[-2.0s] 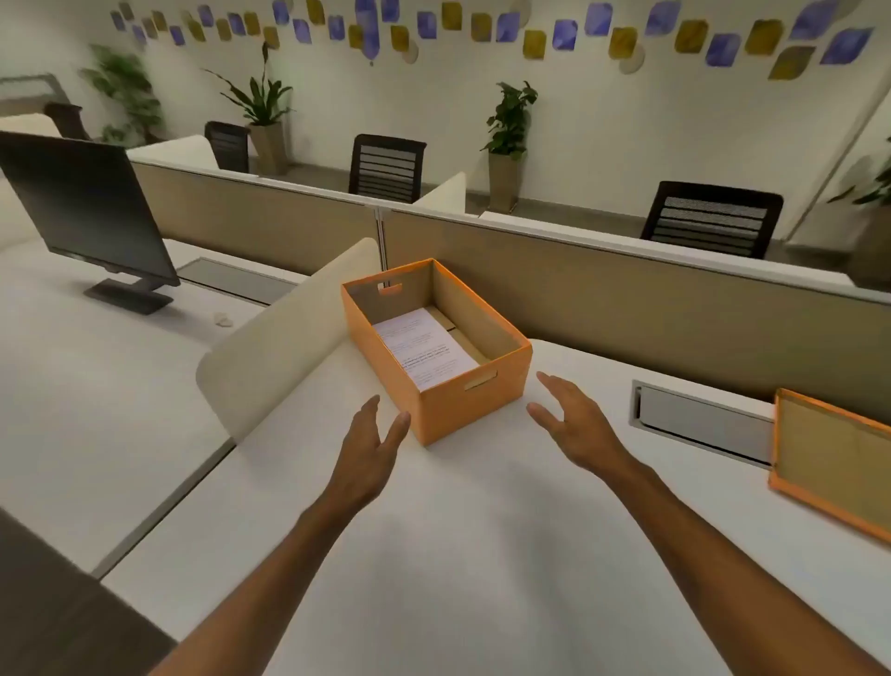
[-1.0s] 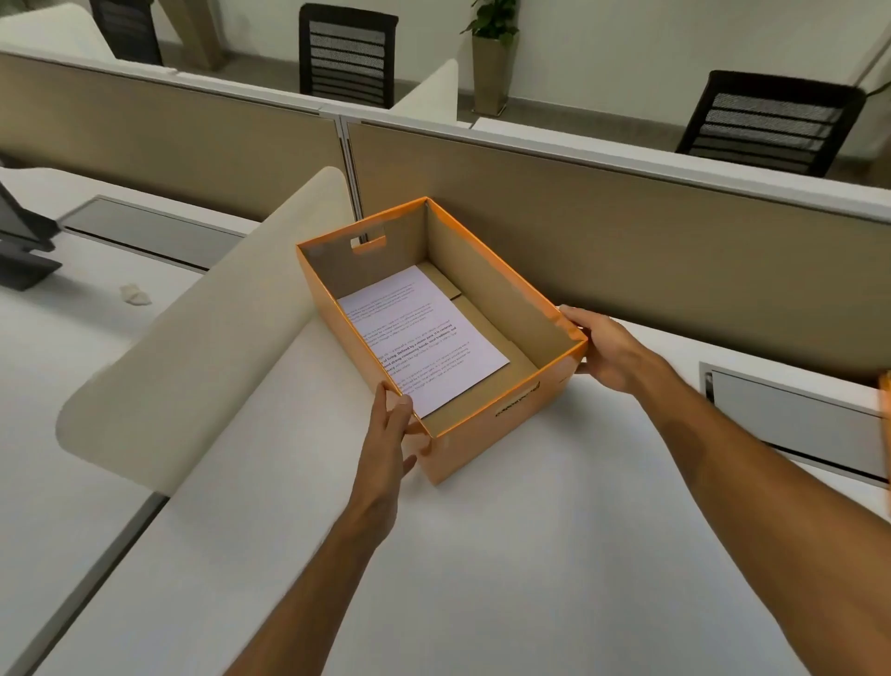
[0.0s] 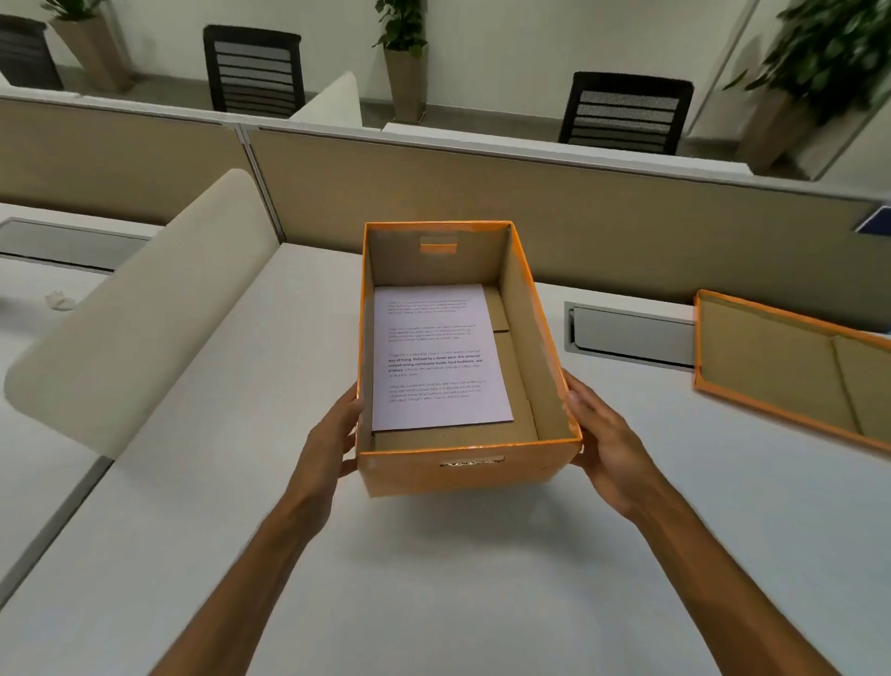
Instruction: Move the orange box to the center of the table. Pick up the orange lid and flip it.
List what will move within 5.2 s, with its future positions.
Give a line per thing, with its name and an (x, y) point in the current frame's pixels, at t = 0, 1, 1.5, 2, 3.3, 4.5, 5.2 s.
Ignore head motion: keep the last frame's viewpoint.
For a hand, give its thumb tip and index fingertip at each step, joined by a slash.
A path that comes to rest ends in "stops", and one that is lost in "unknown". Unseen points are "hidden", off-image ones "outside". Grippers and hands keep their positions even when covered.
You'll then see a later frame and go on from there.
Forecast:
orange cardboard box: (457, 357) (552, 502) (554, 541) (549, 529) (459, 483) stops
orange box lid: (798, 368) (798, 368) (798, 368) (798, 368) (798, 368) (798, 368) (762, 373)
printed white paper: (437, 354) (527, 506) (530, 547) (531, 542) (475, 494) stops
left hand: (358, 392)/(373, 376) (436, 639)/(451, 583) outside/(444, 640) outside/(461, 656) outside (812, 420)/(738, 378) (764, 379)/(721, 364)
right hand: (569, 392)/(556, 367) outside/(725, 643) outside outside outside outside outside

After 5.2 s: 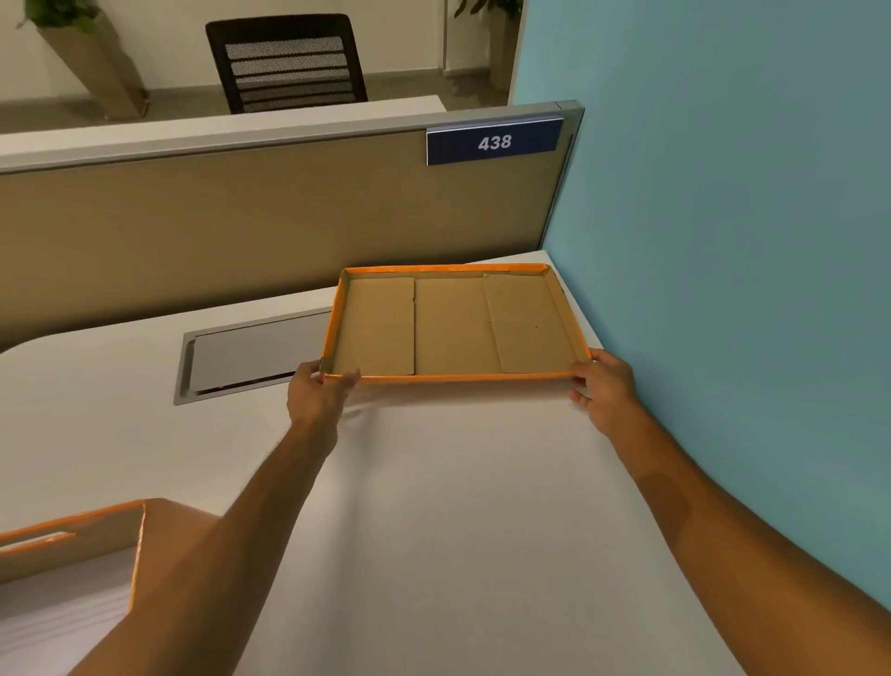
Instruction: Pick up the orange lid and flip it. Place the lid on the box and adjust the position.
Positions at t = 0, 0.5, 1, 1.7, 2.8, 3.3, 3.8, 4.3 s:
orange box lid: (454, 323) (459, 348) (452, 400) (354, 560) outside outside outside outside
left hand: (358, 370)/(327, 363) (353, 404)/(303, 373) (318, 494)/(240, 448) outside outside outside outside outside
right hand: (570, 367)/(571, 354) (593, 422)/(598, 404) (557, 564)/(588, 492) outside outside outside outside outside

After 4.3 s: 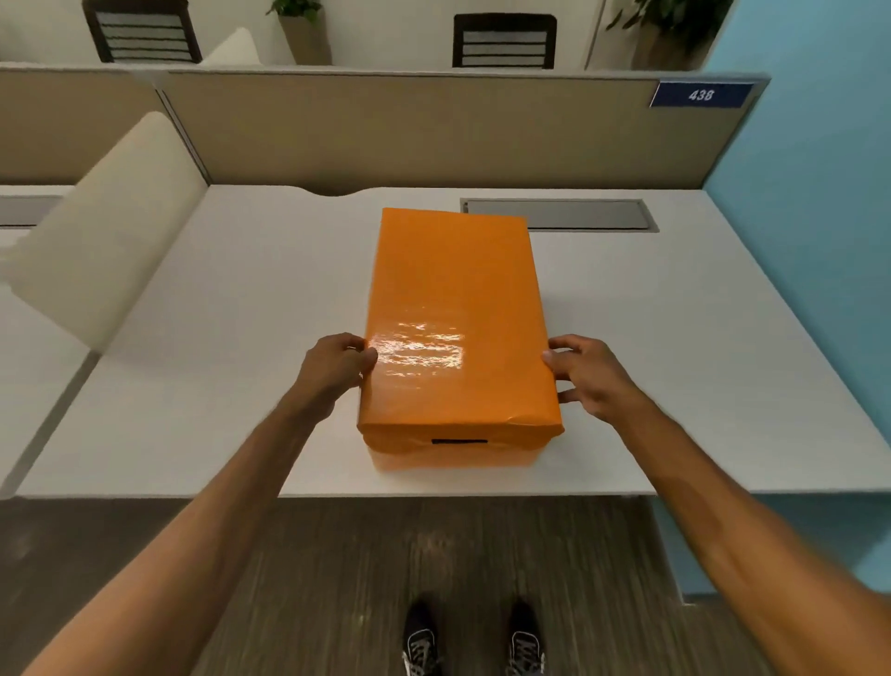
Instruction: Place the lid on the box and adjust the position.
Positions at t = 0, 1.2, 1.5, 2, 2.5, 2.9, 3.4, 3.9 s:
orange cardboard box: (458, 435) (458, 435) (458, 435) (458, 435) (458, 435) (458, 435) (446, 365) (391, 323)
orange box lid: (458, 321) (455, 328) (455, 332) (457, 337) (453, 327) (451, 331) (444, 318) (380, 262)
left hand: (374, 347)/(372, 345) (382, 261)/(365, 265) (380, 249)/(379, 259) (381, 254)/(379, 263) (374, 309)/(373, 302) (373, 341)/(370, 329) (376, 336)/(362, 321) (308, 286)/(294, 273)
right hand: (543, 350)/(543, 342) (511, 262)/(527, 249) (505, 249)/(522, 233) (505, 254)/(521, 236) (524, 299)/(530, 291) (530, 343)/(539, 330) (513, 345)/(527, 320) (453, 283)/(465, 262)

